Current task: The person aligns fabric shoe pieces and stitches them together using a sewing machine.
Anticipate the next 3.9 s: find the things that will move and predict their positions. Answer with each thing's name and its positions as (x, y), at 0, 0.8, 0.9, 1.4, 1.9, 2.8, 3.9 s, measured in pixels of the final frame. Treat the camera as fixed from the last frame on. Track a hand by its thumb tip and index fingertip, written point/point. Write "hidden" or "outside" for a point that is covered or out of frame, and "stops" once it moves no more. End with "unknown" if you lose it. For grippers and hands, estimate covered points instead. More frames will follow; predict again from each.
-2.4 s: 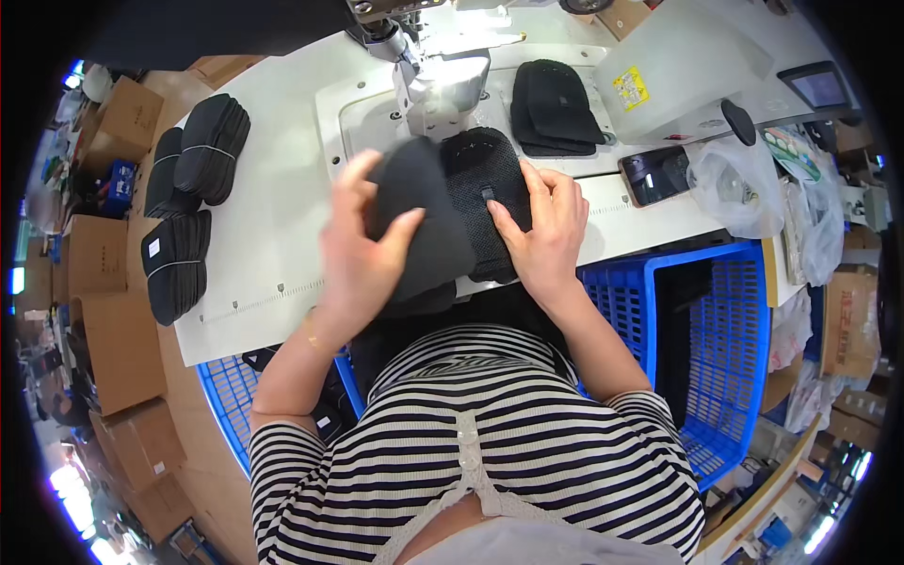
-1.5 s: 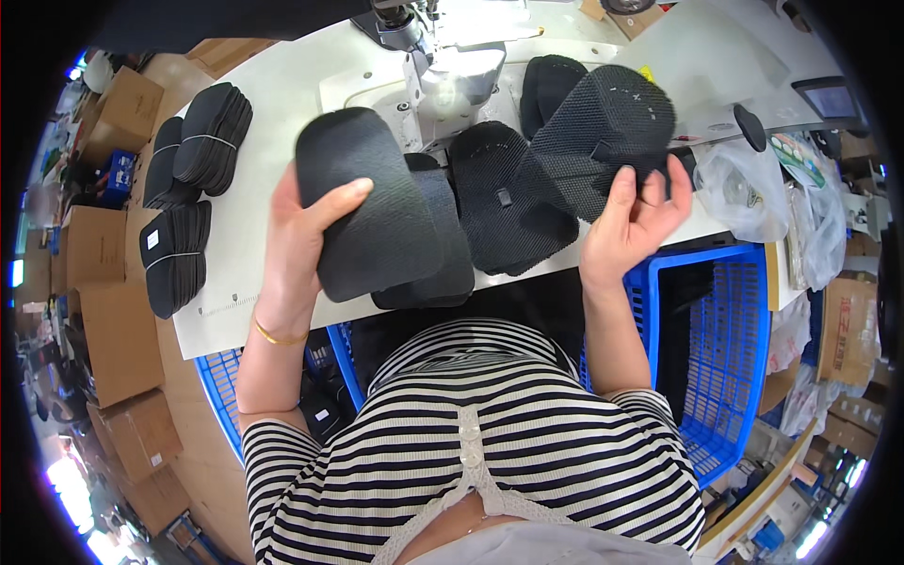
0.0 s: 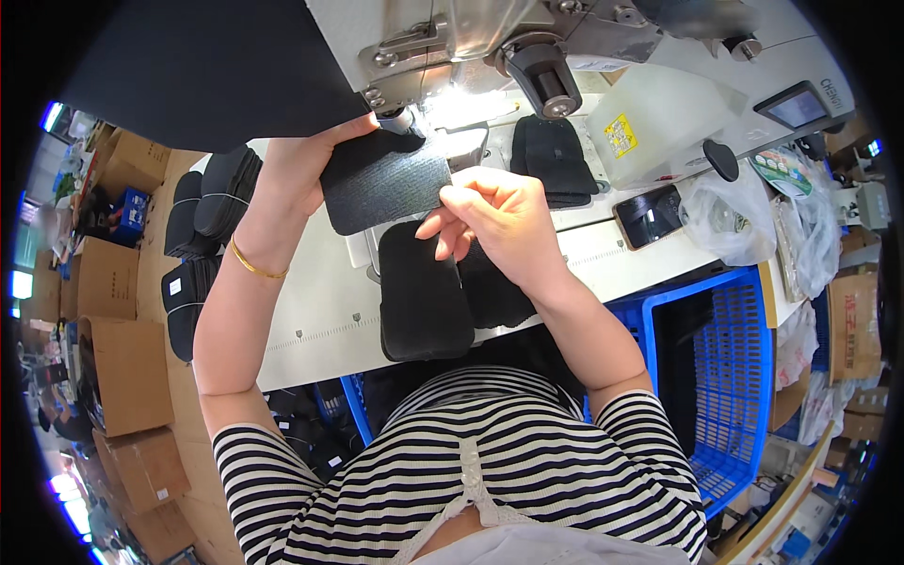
black fabric shoe piece: (384, 178) (401, 158) (398, 154) (378, 146) (357, 130) (365, 171) (376, 183)
left hand: (374, 119)/(362, 105) (399, 209)/(405, 180) (395, 210)/(411, 182) (383, 208)/(403, 168) (394, 184)/(405, 151) (396, 214)/(422, 168) (411, 238)/(428, 206)
right hand: (445, 193)/(435, 208) (440, 214)/(412, 190) (434, 228)/(406, 192) (415, 222)/(392, 176) (405, 213)/(396, 154) (426, 215)/(411, 171) (448, 218)/(439, 235)

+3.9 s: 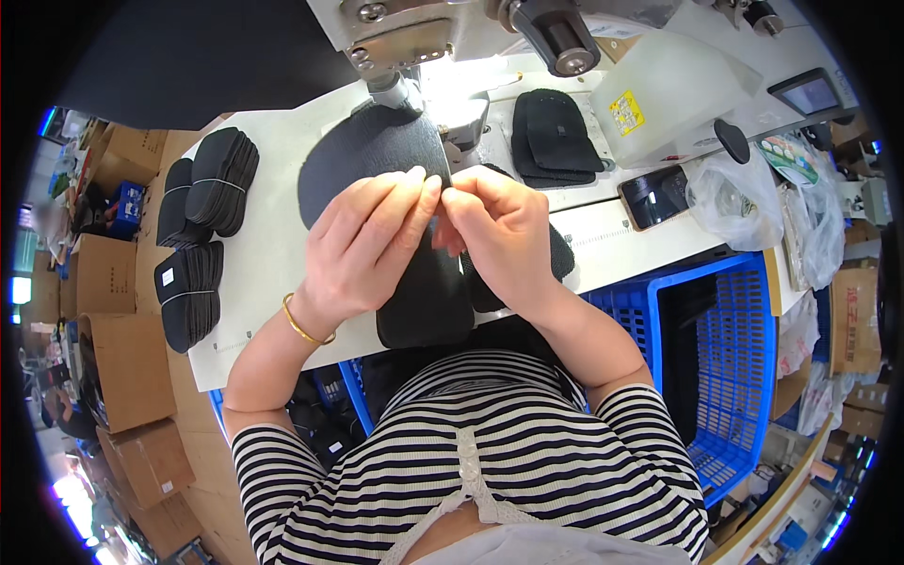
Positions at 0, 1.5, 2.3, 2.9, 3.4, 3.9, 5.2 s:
black fabric shoe piece: (370, 160) (374, 126) (365, 146) (358, 119) (384, 159) hidden hidden
black fabric shoe piece: (425, 294) (425, 294) (425, 294) (425, 294) (425, 294) (425, 294) (421, 265)
black mesh shoe piece: (554, 257) (554, 257) (554, 257) (554, 257) (489, 236) (500, 230) (492, 205)
left hand: (409, 218)/(427, 183) (391, 152)/(401, 113) (402, 198)/(414, 170) (408, 169)/(419, 140) (351, 160)/(318, 108) (370, 129)/(357, 120) (411, 241)/(387, 189)
right hand: (448, 195)/(439, 215) (435, 182)/(424, 194) (427, 196)/(409, 187) (434, 169)/(414, 162) (463, 224)/(477, 172) (510, 246)/(541, 190) (528, 200)/(526, 187)

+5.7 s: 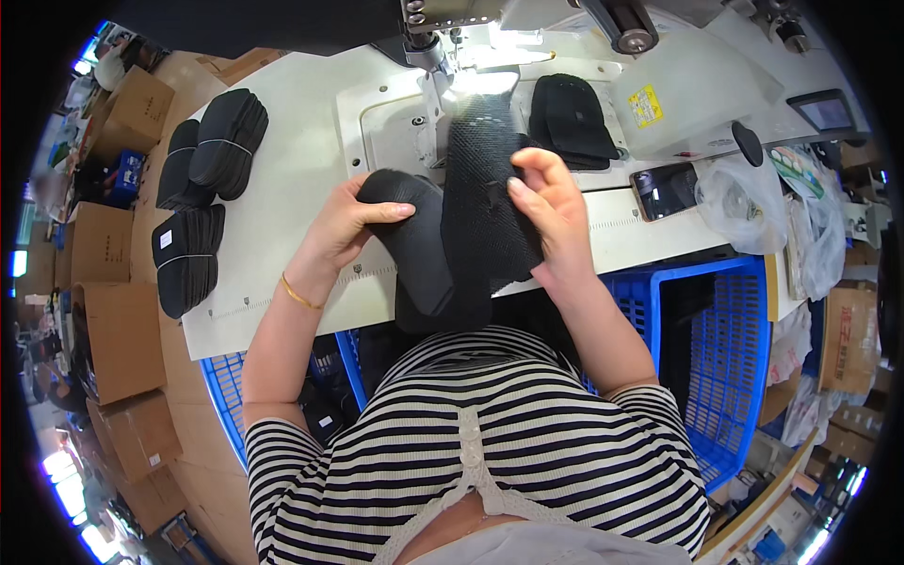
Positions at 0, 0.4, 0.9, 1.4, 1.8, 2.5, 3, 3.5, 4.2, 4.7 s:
black fabric shoe piece: (410, 237) (380, 227) (406, 261) (414, 330) (422, 338) (427, 268) (432, 213) (395, 178) (407, 110) (404, 114)
black mesh shoe piece: (487, 186) (532, 197) (457, 224) (428, 244) (452, 263) (531, 252) (473, 145) hidden hidden hidden
stack of black fabric pieces: (445, 304) (445, 304) (445, 304) (445, 304) (395, 259) (437, 247) stops
left hand: (406, 211)/(406, 190) (374, 207)/(374, 175) (411, 247)/(411, 227) (415, 347)/(414, 328) (426, 324)/(437, 317) (426, 243)/(431, 238) (408, 166)/(412, 148) (355, 145)/(352, 125) (383, 45)/(378, 38) (380, 48)/(376, 50)
right hand: (511, 184)/(512, 153) (551, 189)/(548, 156) (482, 217)/(481, 202) (453, 234)/(445, 233) (479, 266)/(464, 256) (563, 257)/(552, 232) (477, 211)/(469, 178) (483, 238)/(482, 226) (473, 135)/(463, 148) (471, 131)/(459, 151)

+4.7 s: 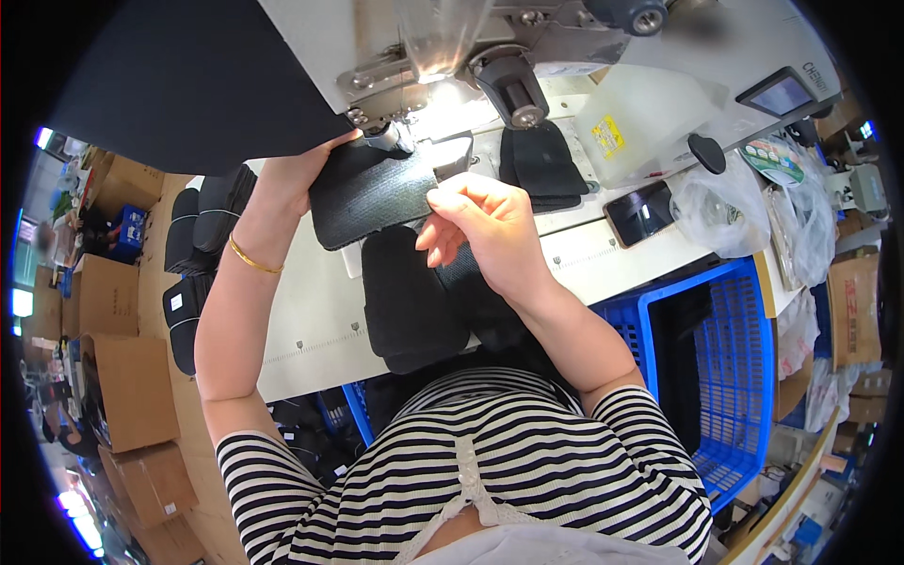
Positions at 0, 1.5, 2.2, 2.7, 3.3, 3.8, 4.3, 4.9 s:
black fabric shoe piece: (371, 191) (357, 152) (346, 147) (378, 179) (376, 200) (366, 189) (335, 169) (340, 146)
left hand: (351, 121)/(348, 122) (382, 202)/(394, 166) (389, 201)/(397, 169) (365, 205)/(385, 169) (395, 263)/(414, 233) (392, 248)/(406, 219) (382, 205)/(394, 174) (369, 183)/(385, 150)
right hand: (435, 196)/(426, 215) (401, 220)/(384, 171) (399, 221)/(388, 171) (408, 226)/(389, 189) (434, 247)/(416, 256) (440, 229)/(427, 252) (428, 182)/(413, 203) (428, 207)/(413, 221)

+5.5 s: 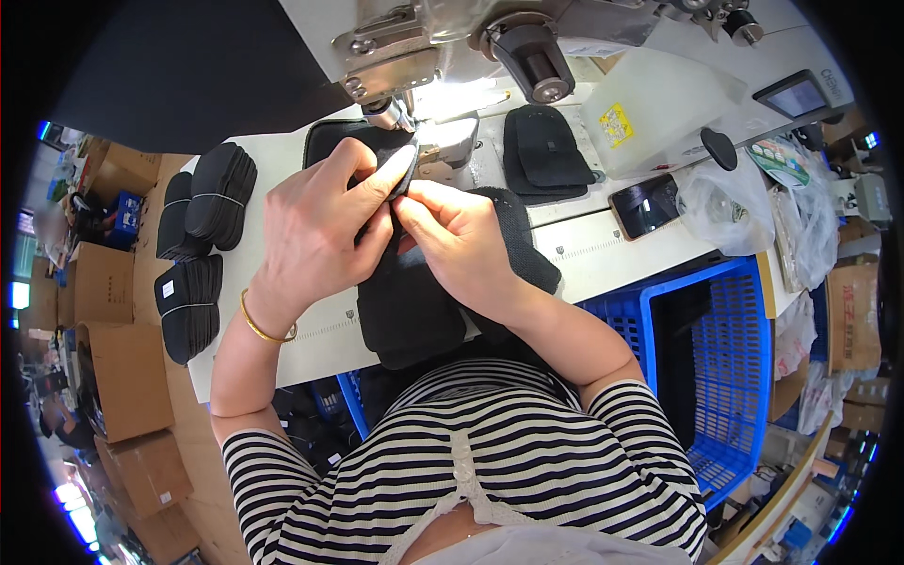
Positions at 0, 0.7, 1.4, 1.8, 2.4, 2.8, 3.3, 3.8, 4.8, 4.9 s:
black fabric shoe piece: (360, 153) (359, 147) (379, 183) (379, 172) hidden hidden hidden hidden hidden hidden
black fabric shoe piece: (410, 304) (410, 304) (410, 304) (410, 304) (410, 304) (414, 287) (363, 255) (367, 230) (404, 151) (401, 154)
black mesh shoe piece: (517, 247) (517, 247) (517, 247) (517, 247) (517, 247) (505, 265) (437, 233) hidden hidden hidden
left hand: (375, 204)/(402, 165) (406, 197)/(416, 174) (378, 192)/(340, 130) (337, 155)/(351, 136) (384, 240)/(341, 203) (406, 264)/(370, 219) (354, 226)/(350, 200) (354, 208)/(339, 183) (382, 161)/(364, 125) (389, 174)/(371, 131)
right hand: (395, 201)/(384, 215) (434, 183)/(416, 187) (426, 177)/(405, 171) (575, 512)/(564, 526) (541, 273)/(550, 240) (541, 237)/(551, 226) (458, 277)/(456, 265) (460, 269)/(454, 255) (432, 190)/(418, 197) (431, 190)/(416, 197)

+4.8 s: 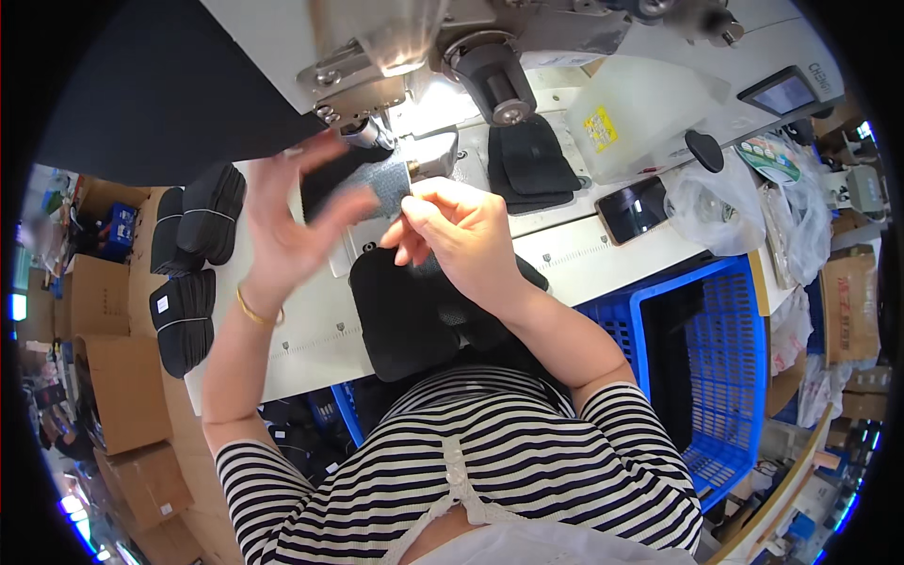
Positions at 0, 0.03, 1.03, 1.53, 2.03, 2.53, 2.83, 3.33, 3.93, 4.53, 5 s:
black fabric shoe piece: (360, 186) (357, 192) (333, 163) (316, 151) (344, 183) (340, 197) (342, 217) (348, 199) (296, 180) (271, 193) (346, 166)
left hand: (359, 179)/(340, 143) (367, 192)/(347, 150) (359, 222)/(372, 181) (364, 197)/(373, 161) (331, 192)/(351, 154) (370, 239)/(392, 199) (375, 272)/(391, 246) (385, 260)/(392, 231) (366, 208)/(376, 174) (368, 191)/(374, 153) (342, 194)/(346, 151)
right hand: (409, 205)/(396, 213) (408, 206)/(394, 213) (387, 239)/(366, 184) (380, 232)/(371, 167) (387, 226)/(376, 173) (405, 236)/(383, 221) (416, 254)/(404, 264) (415, 242)/(412, 256) (404, 186)/(392, 204) (406, 207)/(392, 222) (404, 216)/(393, 226)

